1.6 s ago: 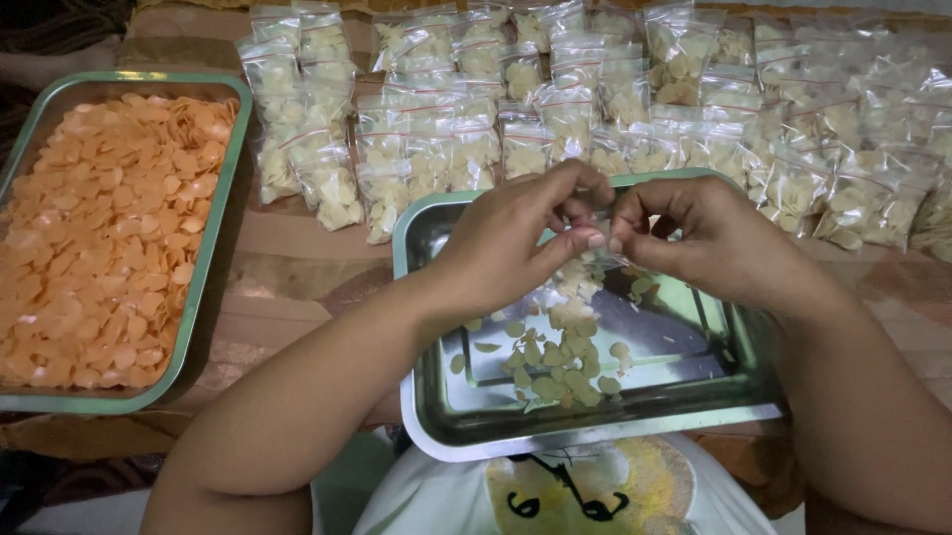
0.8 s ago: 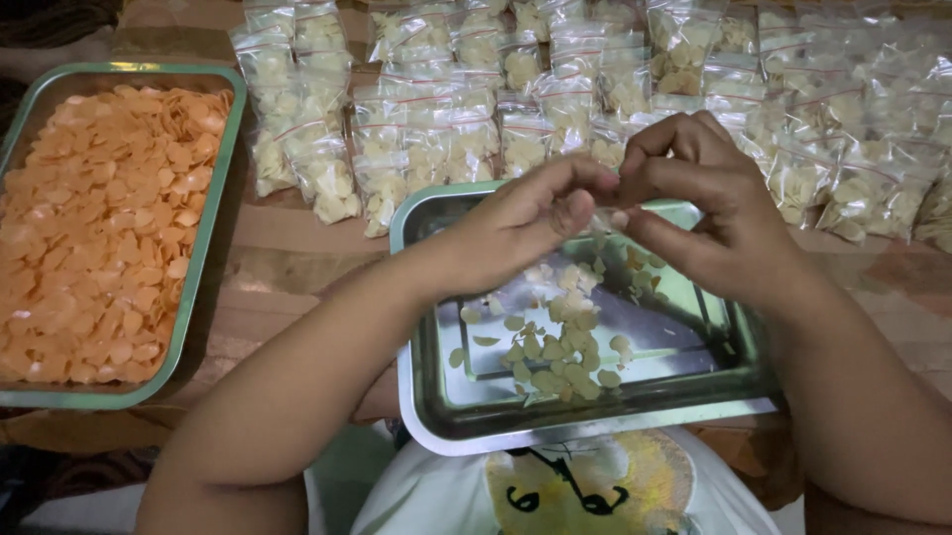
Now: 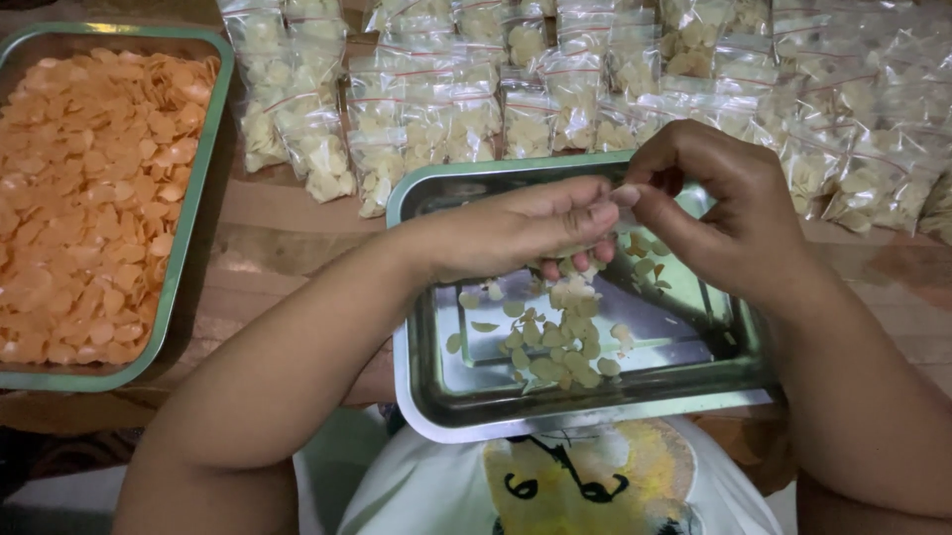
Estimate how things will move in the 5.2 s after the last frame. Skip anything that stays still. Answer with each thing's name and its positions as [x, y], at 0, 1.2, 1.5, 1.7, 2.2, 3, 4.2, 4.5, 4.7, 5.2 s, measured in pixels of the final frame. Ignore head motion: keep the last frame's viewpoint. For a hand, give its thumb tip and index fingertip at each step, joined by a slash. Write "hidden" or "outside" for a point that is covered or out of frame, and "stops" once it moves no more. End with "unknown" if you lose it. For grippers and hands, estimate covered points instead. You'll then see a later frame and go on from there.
small clear zip bag of pale chips: [598, 233] [545, 179] [569, 195] [586, 209] [589, 216] [548, 192] [565, 235] [566, 231] [563, 239] [558, 229]
left hand: [609, 215]/[629, 225] [565, 131]/[598, 150] [580, 170]/[610, 170] [589, 205]/[625, 203] [590, 218]/[615, 217] [572, 154]/[594, 164] [589, 199]/[625, 215] [585, 194]/[628, 210] [585, 202]/[626, 218] [577, 179]/[629, 195]
right hand: [626, 186]/[631, 189] [570, 323]/[568, 319] [608, 255]/[601, 254] [645, 163]/[660, 151] [627, 182]/[640, 165] [563, 349]/[541, 337] [626, 187]/[624, 172] [623, 191]/[624, 185] [618, 193]/[614, 189] [602, 221]/[606, 199]

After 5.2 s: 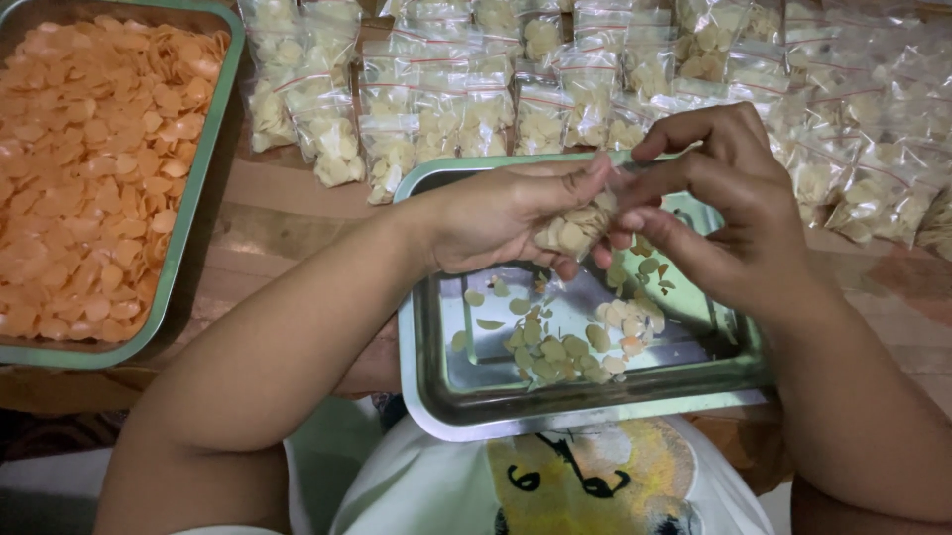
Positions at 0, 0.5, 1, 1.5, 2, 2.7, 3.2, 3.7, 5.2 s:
small clear zip bag of pale chips: [579, 224] [550, 149] [552, 161] [557, 163] [585, 217] [573, 192] [572, 191] [596, 204] [603, 237]
left hand: [606, 174]/[649, 194] [554, 74]/[612, 102] [565, 87]/[614, 118] [572, 95]/[614, 125] [615, 180]/[644, 199] [596, 148]/[633, 161] [600, 142]/[635, 157] [611, 173]/[645, 181] [619, 201]/[648, 208]
right hand: [624, 219]/[628, 196] [579, 347]/[557, 321] [554, 334]/[558, 341] [568, 319]/[559, 316] [676, 144]/[667, 146] [653, 251]/[644, 222] [595, 318]/[615, 325] [678, 170]/[689, 160] [631, 205]/[628, 194]

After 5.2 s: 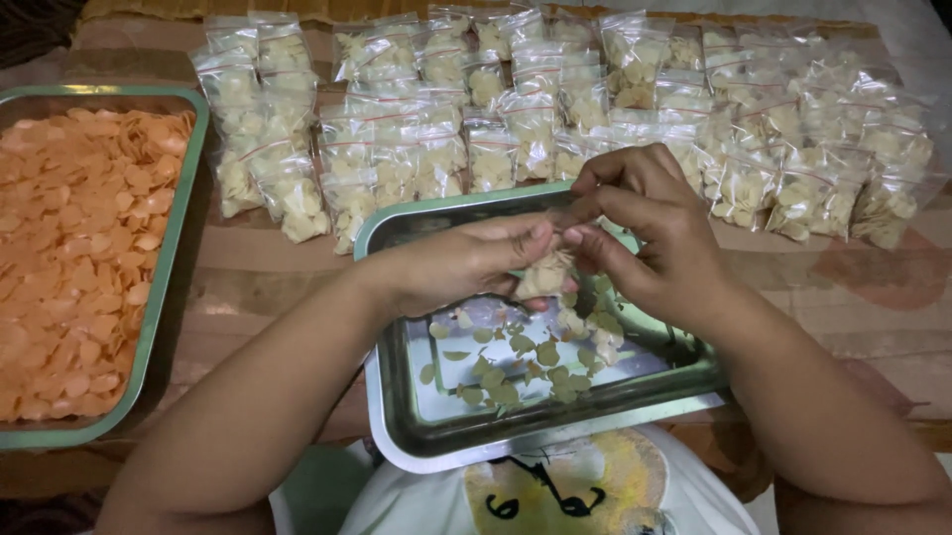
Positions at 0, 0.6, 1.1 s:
small clear zip bag of pale chips: [546, 267] [549, 254] [547, 215]
left hand: [549, 235]/[588, 235] [562, 252]/[588, 244] [538, 200]/[553, 194]
right hand: [566, 236]/[563, 226] [569, 228]/[571, 225] [602, 191]/[607, 169]

